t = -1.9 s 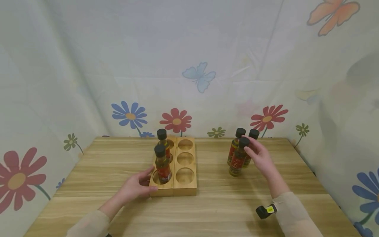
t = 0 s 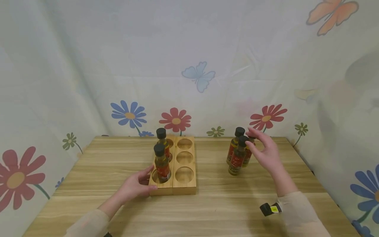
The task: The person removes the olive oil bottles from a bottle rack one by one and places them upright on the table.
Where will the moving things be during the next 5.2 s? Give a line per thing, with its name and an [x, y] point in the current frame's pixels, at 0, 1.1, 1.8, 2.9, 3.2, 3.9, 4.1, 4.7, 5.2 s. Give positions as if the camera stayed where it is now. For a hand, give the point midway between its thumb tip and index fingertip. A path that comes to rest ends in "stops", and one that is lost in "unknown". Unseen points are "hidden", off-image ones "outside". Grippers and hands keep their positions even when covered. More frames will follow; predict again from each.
right hand: [242, 136] [218, 143] [203, 149] [174, 152] [167, 152] [159, 145] [158, 144] [156, 146] [155, 148]

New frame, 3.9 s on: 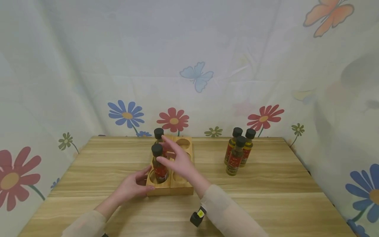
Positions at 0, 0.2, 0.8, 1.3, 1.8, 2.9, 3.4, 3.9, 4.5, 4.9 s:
olive oil bottle with red label: [159, 165] [159, 165] [159, 165] [159, 164] [159, 165] [169, 154] [182, 155] [196, 158] [210, 161] [219, 162]
right hand: [157, 146] [156, 144] [153, 147] [153, 148] [154, 147] [167, 137] [181, 137] [194, 140] [210, 143] [218, 143]

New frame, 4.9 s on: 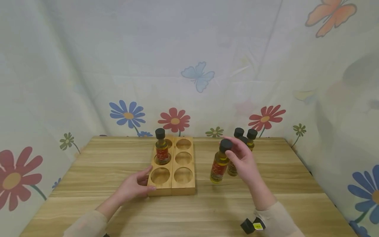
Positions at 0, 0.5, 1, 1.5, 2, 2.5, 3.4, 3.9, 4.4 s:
olive oil bottle with red label: [220, 163] [233, 162] [247, 161] [252, 159] stops
right hand: [220, 144] [234, 142] [249, 140] [253, 139] [252, 140] [251, 141] [250, 140] [251, 139] [256, 137]

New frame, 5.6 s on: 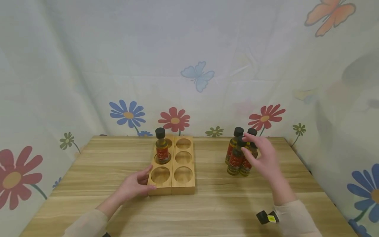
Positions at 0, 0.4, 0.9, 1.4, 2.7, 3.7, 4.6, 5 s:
right hand: [238, 141] [227, 145] [212, 148] [197, 150] [172, 140] [163, 132] [158, 132] [158, 133]

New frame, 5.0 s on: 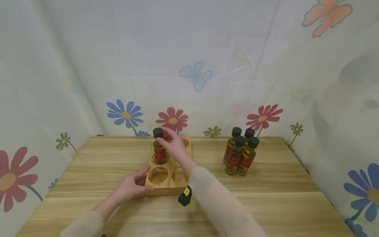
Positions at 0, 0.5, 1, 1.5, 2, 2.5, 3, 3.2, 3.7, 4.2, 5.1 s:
olive oil bottle with red label: [159, 147] [159, 147] [161, 142] [170, 142] [183, 144] [198, 148] [209, 154] [213, 157] [224, 161] [232, 165] [242, 167]
right hand: [155, 133] [156, 132] [159, 127] [167, 126] [182, 128] [197, 130] [209, 137] [214, 140] [225, 144] [233, 148] [242, 151]

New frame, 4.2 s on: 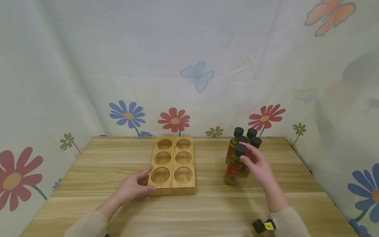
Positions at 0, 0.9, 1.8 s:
olive oil bottle with red label: [235, 165] [244, 167] [244, 167]
right hand: [235, 148] [244, 151] [245, 151]

